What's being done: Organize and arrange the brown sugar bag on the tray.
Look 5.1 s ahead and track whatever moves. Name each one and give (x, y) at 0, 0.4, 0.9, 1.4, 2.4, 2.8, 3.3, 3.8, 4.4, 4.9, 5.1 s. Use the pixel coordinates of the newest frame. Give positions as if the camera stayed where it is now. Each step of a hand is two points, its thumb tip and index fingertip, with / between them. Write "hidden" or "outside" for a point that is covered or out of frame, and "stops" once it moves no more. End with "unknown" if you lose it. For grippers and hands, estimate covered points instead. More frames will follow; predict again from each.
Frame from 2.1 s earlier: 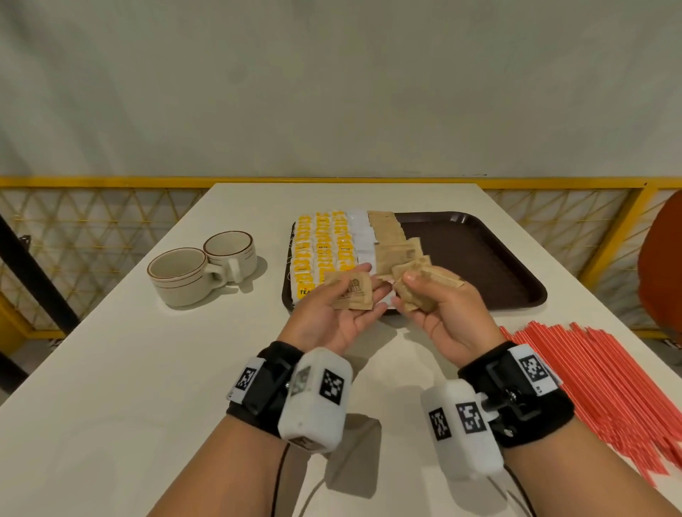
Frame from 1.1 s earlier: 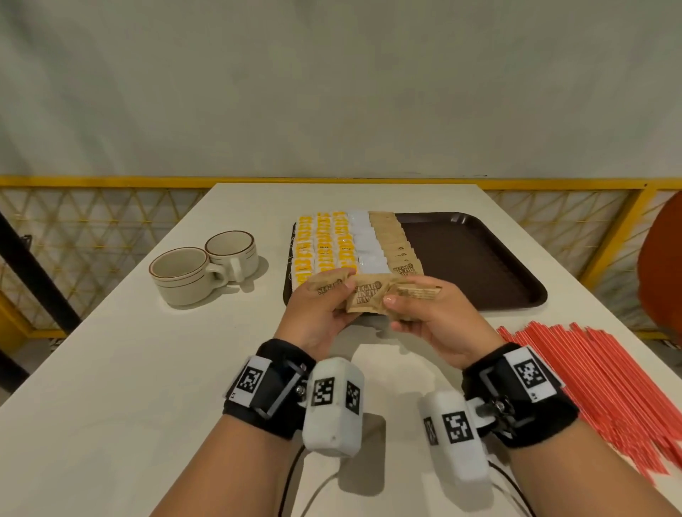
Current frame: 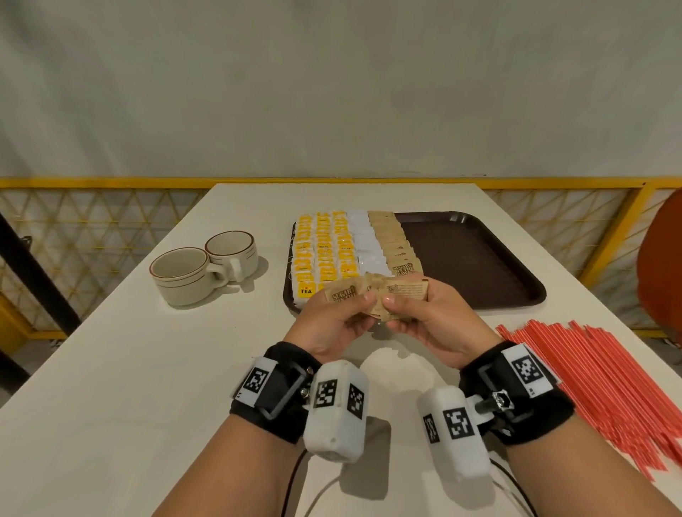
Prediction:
bunch of brown sugar packets: (376, 294) (359, 286) (375, 312) (383, 304) (379, 327) (378, 304) (374, 311) (369, 296) (365, 306) (351, 305) (351, 315)
left hand: (371, 292)/(376, 282) (342, 278)/(341, 270) (370, 286)/(375, 294) (373, 307)/(387, 296) (376, 321)/(386, 311) (352, 268)/(387, 296) (370, 298)/(369, 289) (352, 288)/(356, 280) (339, 264)/(390, 299) (320, 264)/(370, 295) (317, 265)/(372, 292)
right hand: (385, 298)/(381, 286) (419, 274)/(418, 258) (379, 305)/(373, 300) (392, 290)/(389, 280) (391, 311)/(381, 294) (394, 287)/(396, 286) (386, 304)/(386, 288) (396, 289)/(397, 291) (377, 267)/(376, 254) (329, 316)/(325, 280) (338, 341)/(330, 296)

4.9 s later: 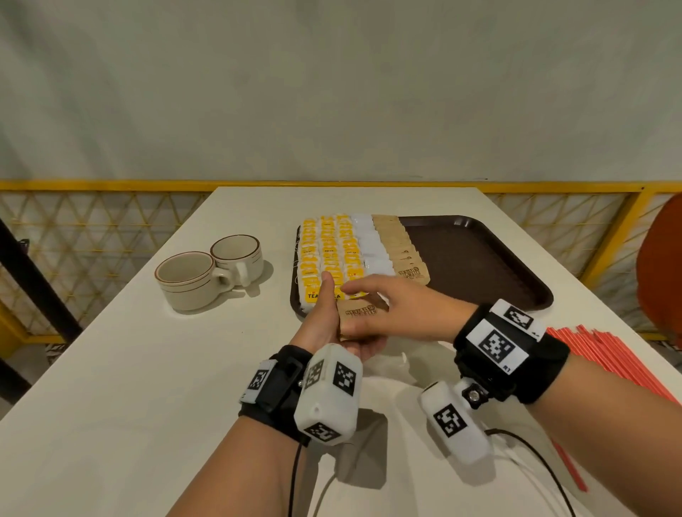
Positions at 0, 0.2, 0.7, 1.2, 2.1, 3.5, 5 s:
bunch of brown sugar packets: (361, 310) (360, 320) (357, 306) (361, 310) (422, 273) (417, 254) (424, 293)
left hand: (328, 269)/(379, 300) (326, 269)/(381, 297) (334, 256)/(384, 283) (334, 259)/(389, 293) (408, 253)/(408, 257) (420, 214)/(434, 206) (394, 261)/(394, 264)
right hand: (340, 322)/(335, 286) (348, 346)/(339, 301) (343, 336)/(343, 293) (365, 314)/(364, 295) (432, 277)/(429, 271) (423, 229)/(414, 230) (434, 289)/(443, 282)

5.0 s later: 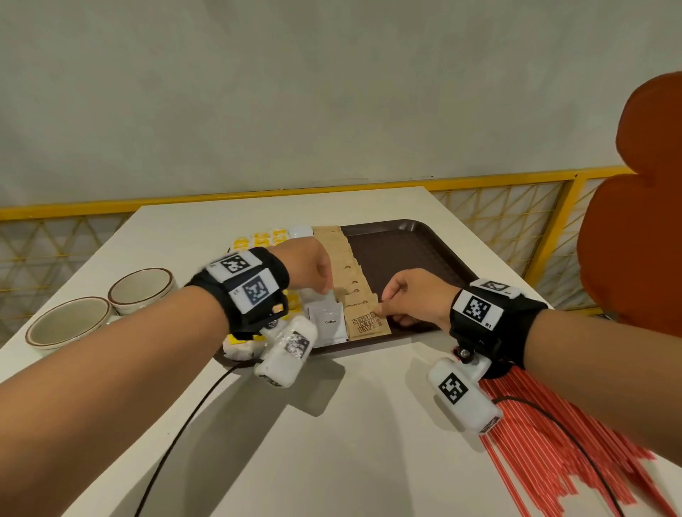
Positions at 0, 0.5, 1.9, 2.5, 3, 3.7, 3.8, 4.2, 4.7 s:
left hand: (330, 283)/(330, 286) (311, 303)/(310, 301) (323, 299)/(316, 300) (348, 299)/(348, 302) (353, 297)/(348, 297) (332, 278)/(328, 279) (332, 279)/(330, 281) (331, 272)/(326, 275) (341, 278)/(336, 280)
right hand: (375, 310)/(384, 301) (348, 320)/(342, 311) (363, 330)/(360, 300) (370, 330)/(364, 308) (370, 328)/(369, 303) (378, 300)/(376, 296) (376, 296)/(380, 295) (377, 296)/(373, 292) (376, 303)/(372, 297)

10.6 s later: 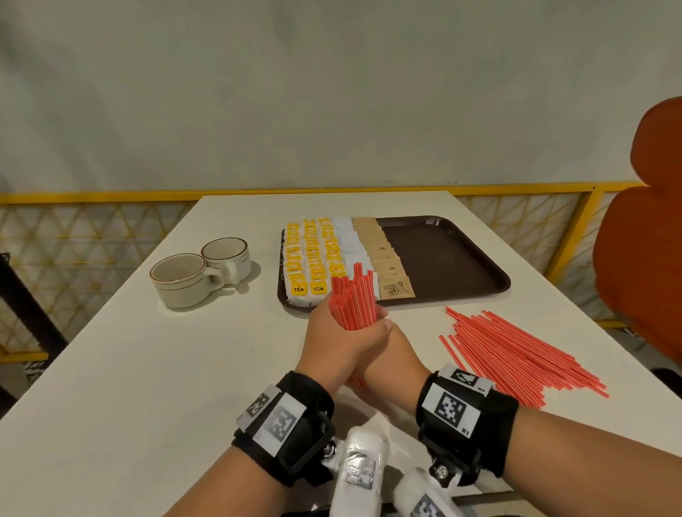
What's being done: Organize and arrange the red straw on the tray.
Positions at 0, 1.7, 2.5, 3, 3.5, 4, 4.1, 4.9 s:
bundle of red straws: (354, 307) (366, 359) (392, 249) (457, 237) (464, 253) (468, 259) (468, 260) (460, 266)
left hand: (390, 319)/(381, 299) (388, 334)/(381, 305) (413, 232)/(404, 233) (462, 226)/(455, 241) (466, 258)/(464, 262) (464, 264)/(462, 268) (459, 267)/(453, 267) (435, 268)/(433, 265)
right hand: (338, 358)/(335, 330) (331, 301)/(311, 305) (382, 290)/(386, 242) (444, 257)/(438, 254) (445, 275)/(452, 268) (448, 273)/(459, 275) (451, 271)/(461, 270) (478, 293)/(469, 281)

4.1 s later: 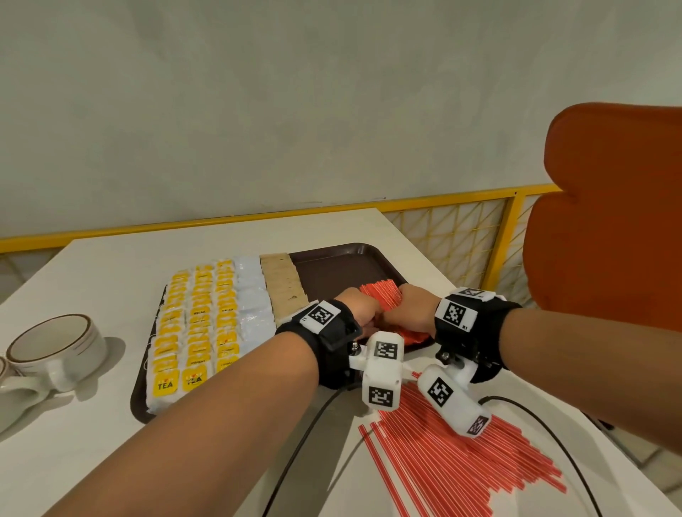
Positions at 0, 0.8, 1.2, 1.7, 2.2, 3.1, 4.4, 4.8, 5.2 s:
bundle of red straws: (391, 307) (380, 319) (389, 322) (372, 324) (376, 324) (396, 315) (403, 315) (387, 318) (387, 318)
left hand: (382, 314)/(378, 311) (353, 321)/(354, 313) (360, 324)/(359, 320) (362, 339)/(368, 327) (355, 333)/(362, 325) (384, 274)/(387, 274) (389, 269)/(393, 271) (387, 261)/(398, 261) unknown
right hand: (373, 322)/(387, 316) (404, 351)/(394, 335) (383, 323)/(380, 321) (349, 290)/(334, 292) (357, 282)/(337, 284) (431, 330)/(422, 333) (425, 332)/(421, 322) (438, 350)/(441, 352) unknown

